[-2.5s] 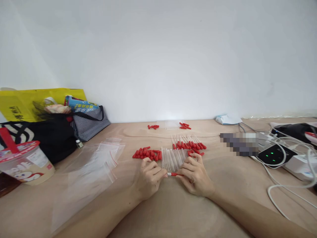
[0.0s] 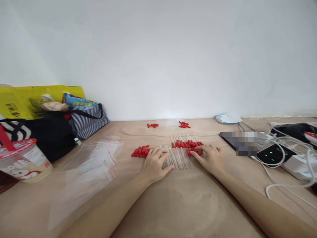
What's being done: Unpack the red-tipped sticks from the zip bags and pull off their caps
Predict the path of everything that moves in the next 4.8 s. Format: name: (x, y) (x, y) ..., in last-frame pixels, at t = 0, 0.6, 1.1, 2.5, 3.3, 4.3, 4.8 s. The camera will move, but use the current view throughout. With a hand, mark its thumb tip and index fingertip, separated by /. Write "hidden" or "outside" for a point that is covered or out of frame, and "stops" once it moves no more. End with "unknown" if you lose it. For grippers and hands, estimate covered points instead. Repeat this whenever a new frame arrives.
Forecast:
red rubber cap: hidden (195, 143) (195, 136) (170, 174) (189, 154) (196, 155) hidden
clear glass stick: hidden (190, 137) (190, 130) (164, 175) (155, 156) (162, 153) hidden
left hand: (173, 167)/(171, 157) (165, 169)/(166, 164) (163, 168)/(165, 161) (164, 173)/(163, 176) (149, 166)/(156, 158) (168, 158)/(169, 153) (157, 171)/(160, 168)
right hand: (192, 152)/(196, 152) (191, 144)/(192, 143) (196, 139)/(194, 137) (175, 175)/(172, 176) (193, 158)/(188, 154) (198, 157)/(198, 160) (189, 148)/(191, 150)

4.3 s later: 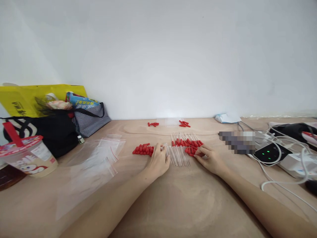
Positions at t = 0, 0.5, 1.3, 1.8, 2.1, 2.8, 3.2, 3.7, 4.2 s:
red rubber cap: hidden (189, 143) (180, 155) (173, 168) (171, 169) (191, 145) (199, 149) hidden hidden
clear glass stick: hidden hidden (170, 151) (165, 168) (164, 169) (159, 150) (168, 151) hidden hidden
left hand: (168, 156)/(169, 151) (157, 168)/(160, 165) (157, 164)/(161, 151) (164, 167)/(165, 168) (164, 168)/(163, 170) (153, 158)/(160, 148) (166, 150)/(172, 146) (176, 155)/(175, 151) (178, 168)/(178, 157)
right hand: (197, 154)/(197, 157) (189, 146)/(190, 148) (185, 157)/(181, 155) (174, 172)/(171, 166) (172, 171)/(170, 169) (194, 149)/(190, 144) (201, 149)/(202, 150) (190, 150)/(193, 151) (198, 142)/(197, 143)

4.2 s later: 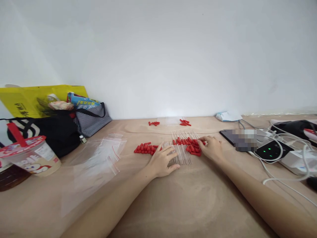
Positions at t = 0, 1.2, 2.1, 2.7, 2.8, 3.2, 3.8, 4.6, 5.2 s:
red rubber cap: (201, 142) (181, 154) (171, 167) (181, 163) (185, 155) (198, 144) (197, 148) hidden hidden
clear glass stick: hidden (169, 154) (165, 168) (161, 164) (156, 162) (162, 148) (170, 150) hidden hidden
red rubber cap: hidden hidden hidden hidden hidden hidden hidden (190, 139) (186, 162)
left hand: (179, 166)/(179, 156) (160, 164)/(161, 148) (165, 168)/(164, 170) (159, 165)/(158, 168) (154, 163)/(156, 163) (158, 155)/(165, 149) (171, 152)/(173, 153) (162, 167)/(165, 160) (162, 165)/(163, 150)
right hand: (198, 141)/(198, 142) (184, 155)/(182, 154) (173, 169)/(172, 169) (182, 164)/(180, 166) (187, 158)/(184, 157) (199, 146)/(196, 143) (197, 147)/(197, 148) (188, 138)/(191, 141) (185, 161)/(184, 161)

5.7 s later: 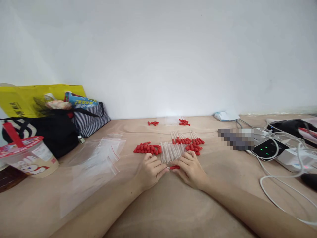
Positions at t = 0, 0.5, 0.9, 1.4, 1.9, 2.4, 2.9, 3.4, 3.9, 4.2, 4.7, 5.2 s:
red rubber cap: (174, 167) (184, 163) (194, 142) (200, 147) hidden hidden hidden hidden hidden hidden hidden hidden
clear glass stick: (166, 168) (160, 163) (154, 148) (165, 148) hidden hidden hidden hidden hidden hidden hidden hidden
red rubber cap: hidden hidden hidden hidden hidden hidden (201, 142) (192, 139) (172, 161) (171, 163) (171, 164) (185, 150)
clear glass stick: hidden hidden hidden hidden hidden hidden hidden (184, 138) (165, 162) (165, 163) (165, 165) (157, 149)
left hand: (168, 169)/(167, 168) (158, 165)/(156, 169) (151, 156)/(157, 149) (164, 148)/(169, 145) (169, 160)/(169, 150) (159, 161)/(162, 157) (158, 162)/(162, 160) (157, 158)/(160, 146) (164, 162)/(165, 162) (164, 163)/(164, 165) (165, 164)/(164, 167) (153, 156)/(158, 150)
right hand: (175, 169)/(172, 167) (183, 165)/(182, 167) (197, 147)/(192, 142) (202, 143)/(203, 144) (201, 144)/(201, 146) (205, 141)/(205, 143) (200, 142)/(202, 146) (194, 141)/(192, 141) (175, 163)/(173, 161) (173, 164)/(172, 163) (174, 165)/(172, 166) (187, 152)/(184, 150)

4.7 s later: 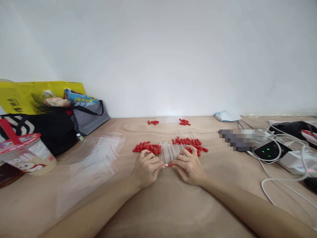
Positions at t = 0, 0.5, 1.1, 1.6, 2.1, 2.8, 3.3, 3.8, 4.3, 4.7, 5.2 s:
red rubber cap: (170, 165) (185, 150) (203, 140) hidden hidden hidden hidden hidden hidden hidden hidden
clear glass stick: (164, 165) (156, 149) (161, 149) hidden hidden hidden hidden hidden hidden hidden hidden
red rubber cap: hidden hidden hidden hidden hidden hidden (198, 149) (175, 162) (170, 166) (171, 166) (200, 144)
clear glass stick: hidden hidden hidden hidden hidden hidden (189, 146) (163, 162) (163, 166) (164, 166) (158, 146)
left hand: (164, 164)/(163, 167) (152, 156)/(157, 149) (161, 148)/(165, 147) (168, 162)/(167, 154) (165, 160)/(164, 152) (158, 148)/(156, 150) (152, 149)/(149, 147) (160, 164)/(162, 154) (163, 166)/(163, 167) (160, 164)/(160, 167) (153, 152)/(161, 144)
right hand: (174, 166)/(171, 166) (187, 153)/(184, 151) (205, 141)/(207, 142) (205, 145)/(208, 149) (203, 141)/(205, 145) unknown

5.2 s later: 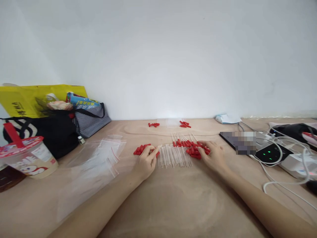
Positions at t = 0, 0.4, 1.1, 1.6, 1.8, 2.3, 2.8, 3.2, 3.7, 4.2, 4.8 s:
clear glass stick: (159, 148) (165, 151) hidden hidden hidden hidden hidden hidden hidden hidden hidden
red rubber cap: hidden hidden (200, 143) (200, 136) (190, 151) (179, 168) (176, 171) (176, 172) (191, 153) (204, 148) (202, 149)
clear glass stick: hidden hidden (195, 137) (195, 128) (179, 149) (170, 168) (169, 170) (169, 172) (161, 157) (165, 148) (166, 154)
left hand: (154, 154)/(162, 146) (167, 156)/(169, 154) (152, 167)/(154, 154) (149, 152)/(150, 145) (156, 160)/(159, 150) (169, 169)/(170, 167) (169, 170)/(169, 173) (168, 172)/(169, 175) (156, 161)/(160, 157) (160, 153)/(167, 146) (172, 167)/(170, 150)
right hand: (199, 147)/(197, 145) (196, 148)/(198, 150) (200, 140)/(202, 145) (197, 137)/(199, 140) (189, 150)/(189, 151) (176, 169)/(177, 168) (175, 174)/(174, 170) (175, 174)/(175, 172) (190, 155)/(187, 154) (203, 144)/(206, 144) (203, 142)/(203, 149)

